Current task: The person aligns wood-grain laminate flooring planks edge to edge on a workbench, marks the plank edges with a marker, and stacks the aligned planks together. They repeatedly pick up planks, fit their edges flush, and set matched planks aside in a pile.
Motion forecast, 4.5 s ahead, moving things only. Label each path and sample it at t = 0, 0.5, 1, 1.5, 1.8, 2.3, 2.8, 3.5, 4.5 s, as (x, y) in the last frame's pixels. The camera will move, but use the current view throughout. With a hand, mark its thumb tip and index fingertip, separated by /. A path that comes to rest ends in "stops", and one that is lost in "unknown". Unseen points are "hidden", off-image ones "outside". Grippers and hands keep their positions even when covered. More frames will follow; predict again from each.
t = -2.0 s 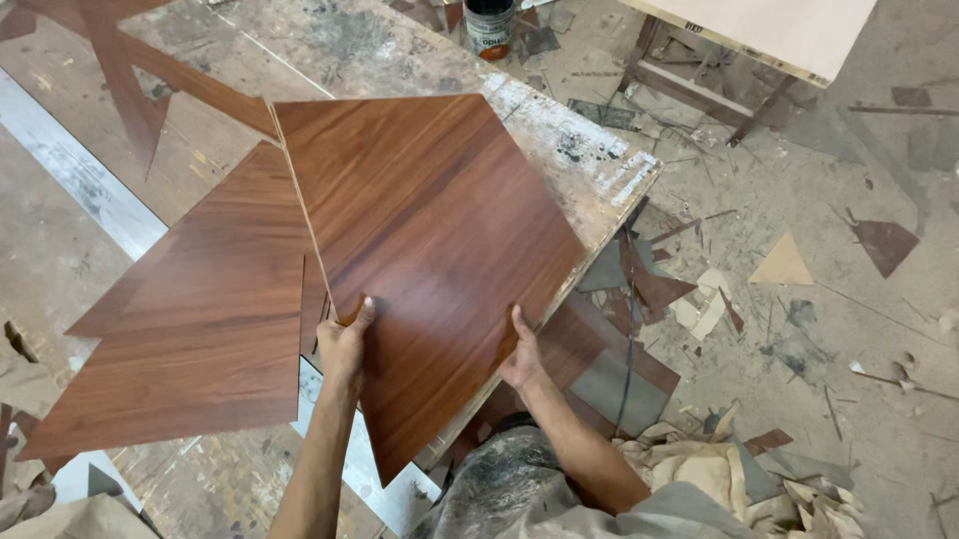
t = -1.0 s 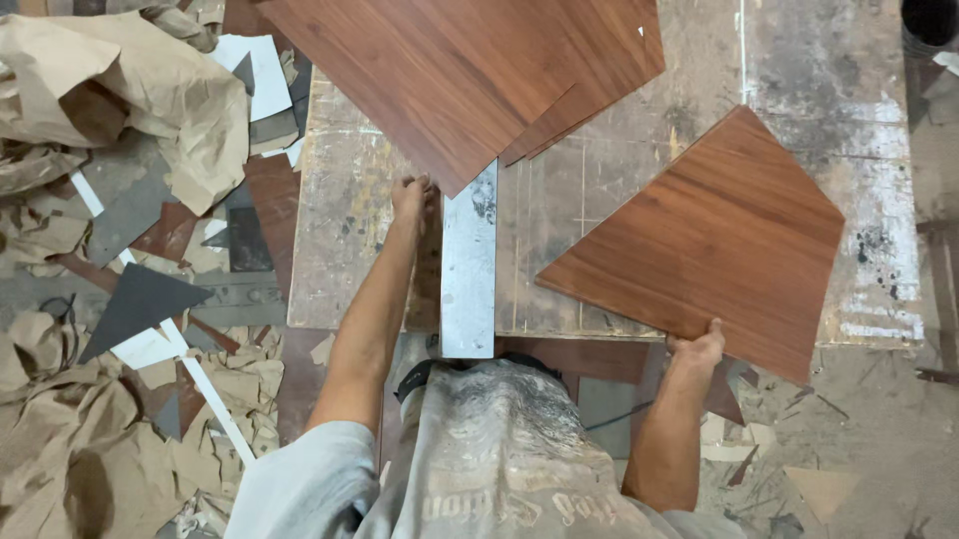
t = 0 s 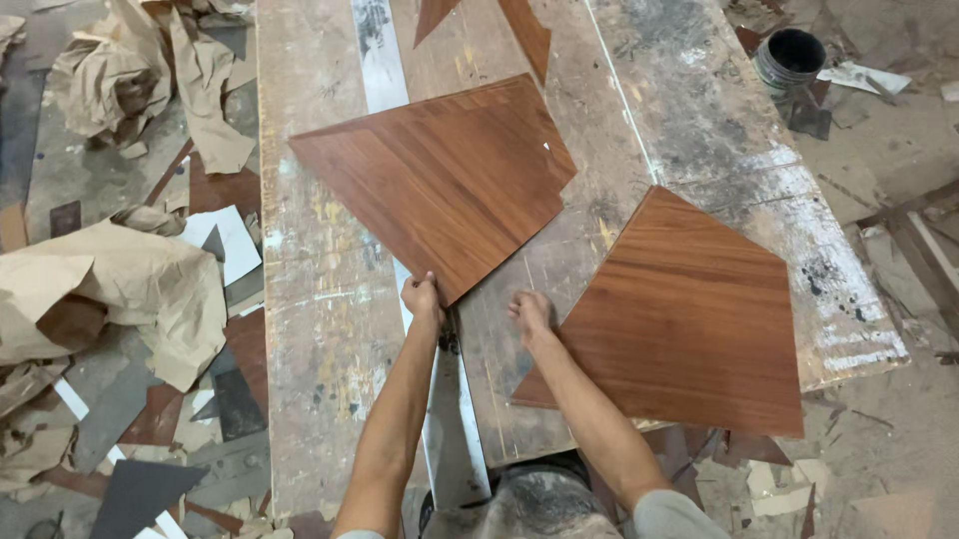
stack of wood-grain laminate pieces: (682, 322) (682, 322) (682, 322) (682, 322) (682, 322) (682, 322) (682, 322) (664, 315) (640, 353)
thin stack of wood-grain laminate pieces: (442, 180) (458, 165) (483, 208) (533, 324) (630, 375) (614, 407) (701, 360) (710, 343) (680, 390)
left hand: (430, 258)/(427, 259) (457, 241)/(436, 261) (390, 298)/(417, 295) (432, 335)/(444, 331) (429, 390)/(366, 363) (441, 468)/(450, 386) (509, 445)/(494, 369) (545, 416)/(538, 343) (524, 478)/(517, 412)
right hand: (512, 281)/(513, 275) (490, 222)/(489, 233) (508, 256)/(517, 246) (562, 380)/(567, 366) (667, 452)/(674, 431) (670, 450)/(666, 436) (741, 385)/(738, 370) (765, 362)/(781, 366) (741, 397)/(735, 385)

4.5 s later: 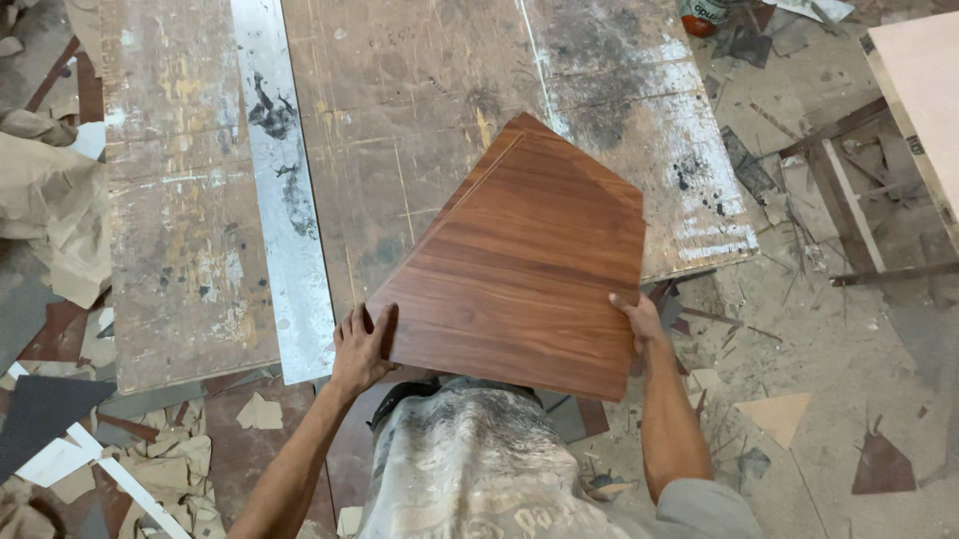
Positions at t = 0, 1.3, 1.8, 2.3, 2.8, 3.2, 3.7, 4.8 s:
stack of wood-grain laminate pieces: (524, 255) (558, 270) (574, 80) (542, 185) (558, 202) (569, 223) (526, 242) (539, 214)
thin stack of wood-grain laminate pieces: (524, 269) (557, 271) (574, 91) (542, 191) (558, 204) (570, 225) (533, 243) (559, 221)
left hand: (399, 368)/(390, 304) (451, 245)/(449, 250) (412, 151)/(403, 148) (412, 225)/(395, 205) (451, 226)/(432, 210) (474, 246)/(457, 172) (431, 239)/(428, 212) (524, 164)/(579, 144)
right hand: (609, 292)/(611, 284) (662, 324)/(661, 299) (663, 189)/(678, 167) (634, 231)/(657, 201) (697, 229)/(693, 203) (714, 249)/(717, 213) (672, 263)/(679, 247) (613, 215)/(641, 193)

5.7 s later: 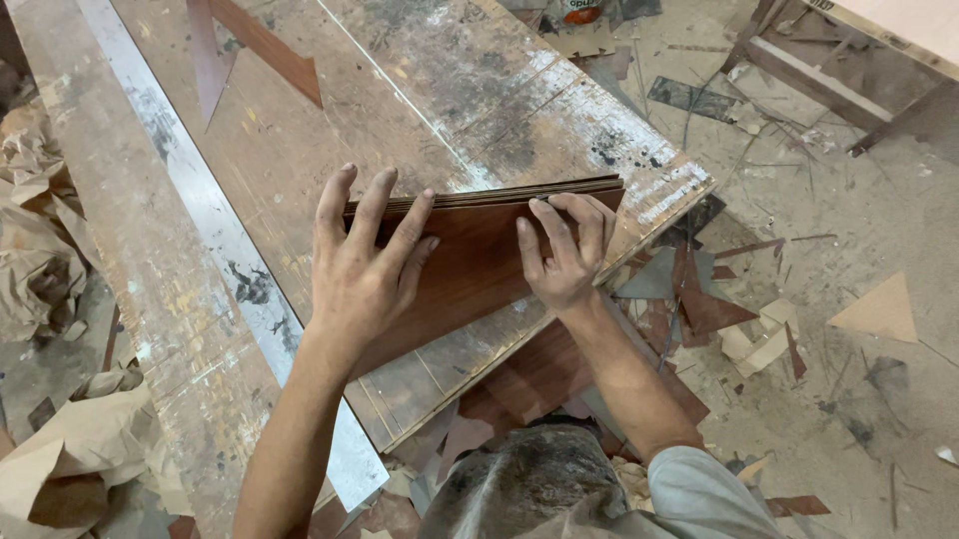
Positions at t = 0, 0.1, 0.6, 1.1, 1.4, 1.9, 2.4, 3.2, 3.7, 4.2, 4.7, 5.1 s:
stack of wood-grain laminate pieces: (472, 252) (473, 252) (473, 261) (476, 260) (480, 260) (486, 264) stops
thin stack of wood-grain laminate pieces: (472, 258) (473, 258) (473, 271) (476, 275) (480, 274) (486, 279) stops
left hand: (430, 237)/(432, 195) (428, 241)/(432, 199) (431, 255)/(425, 205) (434, 261)/(433, 210) (441, 261)/(432, 210) (445, 267)/(439, 223) (443, 270)/(439, 236) (445, 275)/(438, 236) (449, 272)/(443, 226) (447, 274)/(438, 229) stops
right hand: (524, 216)/(535, 201) (517, 219)/(535, 205) (521, 232)/(535, 202) (528, 231)/(538, 207) (532, 229)/(546, 213) (540, 236)/(554, 226) (535, 237)/(541, 205) (538, 245)/(549, 225) (538, 244)/(543, 217) (537, 247)/(541, 213) (538, 246)/(543, 228) (532, 246)/(534, 207)

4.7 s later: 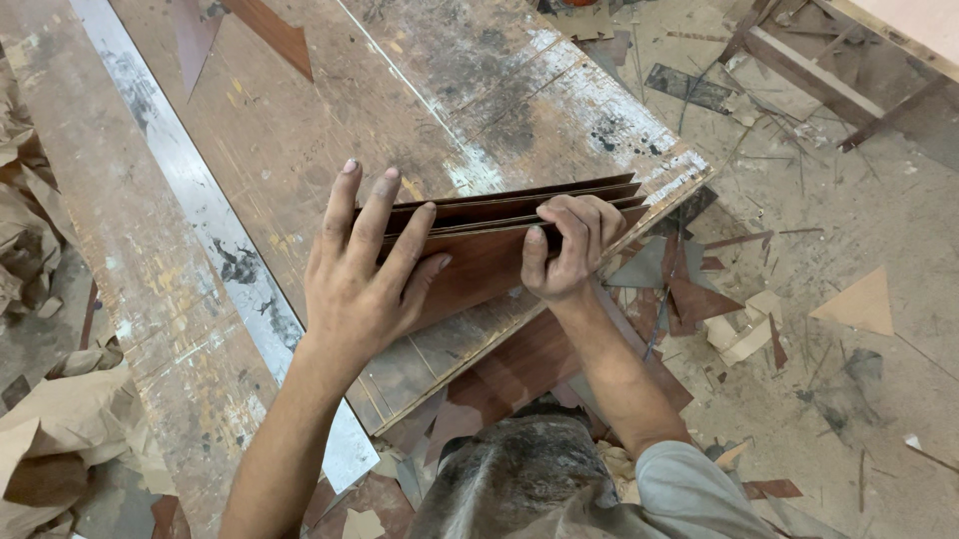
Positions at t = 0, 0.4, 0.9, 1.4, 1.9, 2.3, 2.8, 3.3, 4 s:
left hand: (442, 255)/(432, 207) (439, 250)/(426, 203) (437, 244)/(425, 196) (436, 242)/(421, 192) (435, 238)/(420, 188) (434, 238)/(424, 188) (434, 244)/(431, 200) stops
right hand: (534, 228)/(540, 210) (528, 227)/(532, 188) (525, 222)/(530, 186) (526, 217)/(529, 185) (522, 209)/(529, 183) (523, 208)/(528, 185) (536, 209)/(537, 194) (525, 216)/(530, 184) (526, 217)/(538, 177)

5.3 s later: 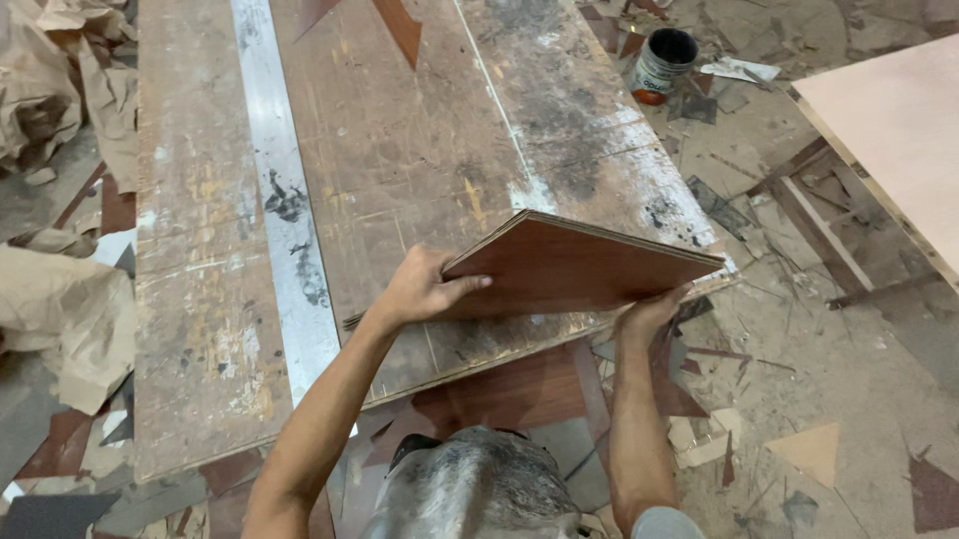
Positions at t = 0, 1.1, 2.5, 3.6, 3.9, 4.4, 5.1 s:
stack of wood-grain laminate pieces: (554, 273) (512, 249) (622, 307) outside outside outside outside
thin stack of wood-grain laminate pieces: (554, 273) (512, 249) (622, 307) outside outside outside outside
left hand: (484, 286)/(475, 274) (435, 284)/(431, 270) (548, 300)/(534, 249) (927, 209)/(902, 201) (911, 194)/(891, 190) (825, 111)/(795, 118) outside
right hand: (694, 284)/(684, 261) (706, 265)/(696, 261) unknown

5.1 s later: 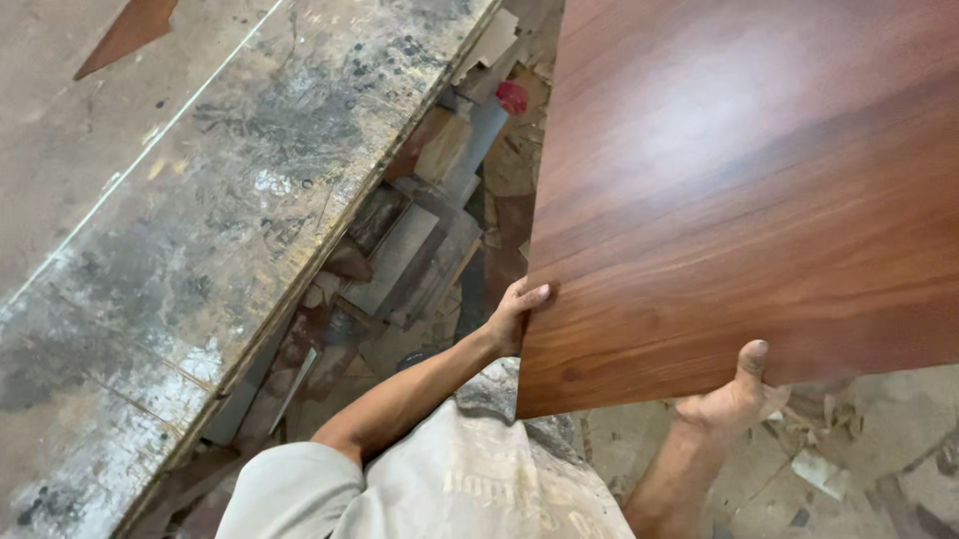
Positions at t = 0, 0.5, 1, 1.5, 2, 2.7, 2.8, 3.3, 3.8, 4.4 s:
stack of wood-grain laminate pieces: (749, 195) (705, 16) outside (273, 55) (253, 103) (268, 119) (264, 116) (241, 96) (271, 109) (293, 117)
thin stack of wood-grain laminate pieces: (749, 195) outside outside (278, 30) (252, 111) (266, 148) (263, 142) (240, 112) (272, 125) (274, 120)
red and white utility knife: hidden outside outside outside outside outside outside outside outside (426, 14)
left hand: (545, 289)/(566, 278) (586, 161)/(577, 153) (513, 146)/(487, 144) (387, 174)/(353, 186) (370, 190)/(348, 208) (413, 225)/(382, 255) (411, 218)/(382, 245) (372, 229)/(339, 252) (370, 246)/(344, 261) (356, 256)/(349, 258)
right hand: (753, 342)/(788, 312) (767, 72)/(776, 52) outside outside outside outside outside outside (439, 7)/outside (436, 26)/(425, 19)

